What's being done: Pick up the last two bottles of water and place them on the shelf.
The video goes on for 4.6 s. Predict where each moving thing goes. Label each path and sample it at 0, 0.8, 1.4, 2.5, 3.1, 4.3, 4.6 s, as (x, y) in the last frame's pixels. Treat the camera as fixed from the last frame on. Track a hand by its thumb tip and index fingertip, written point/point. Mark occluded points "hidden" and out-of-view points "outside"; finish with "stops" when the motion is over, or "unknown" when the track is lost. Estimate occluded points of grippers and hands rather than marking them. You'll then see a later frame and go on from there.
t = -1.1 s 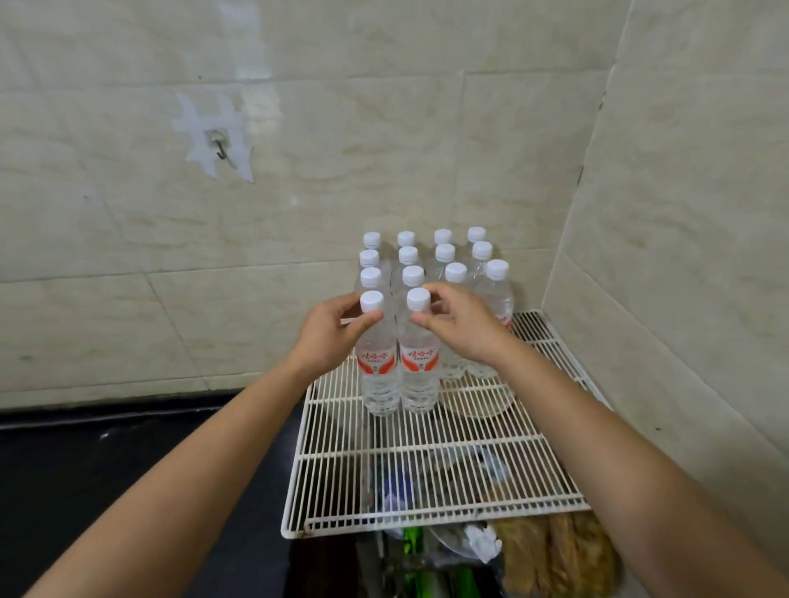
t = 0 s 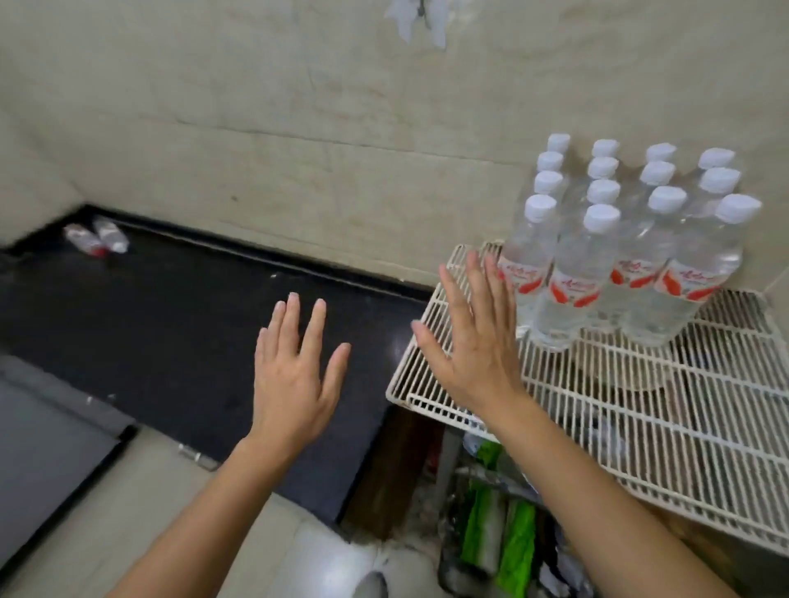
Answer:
red-capped water bottle: (84, 240) (84, 240) (84, 240) (76, 244) (73, 267) (48, 268) (47, 271)
white-capped water bottle: (111, 234) (111, 234) (111, 234) (105, 239) (119, 259) (75, 269) (87, 274)
left hand: (341, 348)/(316, 307) outside outside (60, 253)/(79, 232) (70, 276)/(87, 259) (43, 262)/(48, 250) (51, 260)/(51, 257)
right hand: (420, 319)/(447, 264) outside outside (95, 248)/(120, 234) (109, 271)/(128, 264) (54, 251)/(74, 243) (63, 262)/(78, 248)

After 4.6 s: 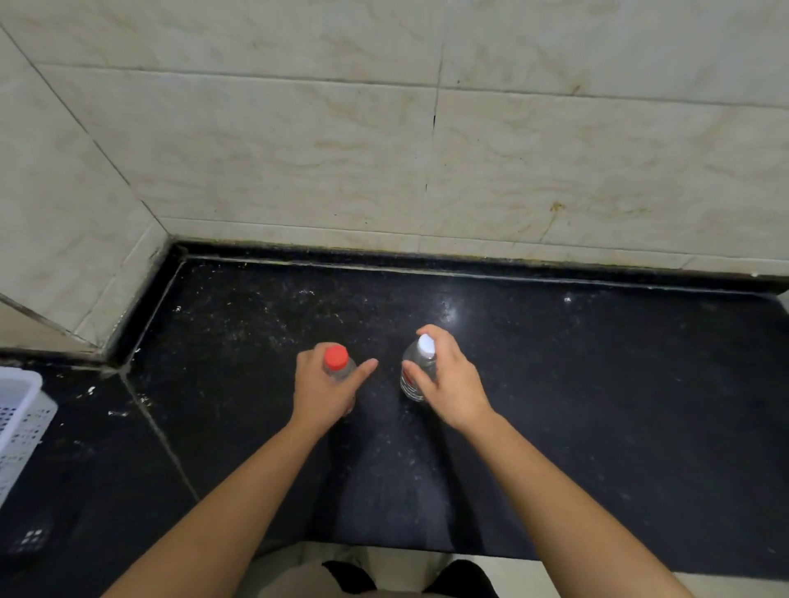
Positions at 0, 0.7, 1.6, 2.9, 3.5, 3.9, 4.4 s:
red-capped water bottle: (339, 380) (380, 352) (755, 520) outside outside outside outside
white-capped water bottle: (417, 369) (479, 361) outside outside outside outside outside
left hand: (371, 365)/(346, 357) (379, 309)/(361, 295) outside outside outside outside outside
right hand: (408, 365)/(419, 334) (482, 323)/(494, 291) outside unknown

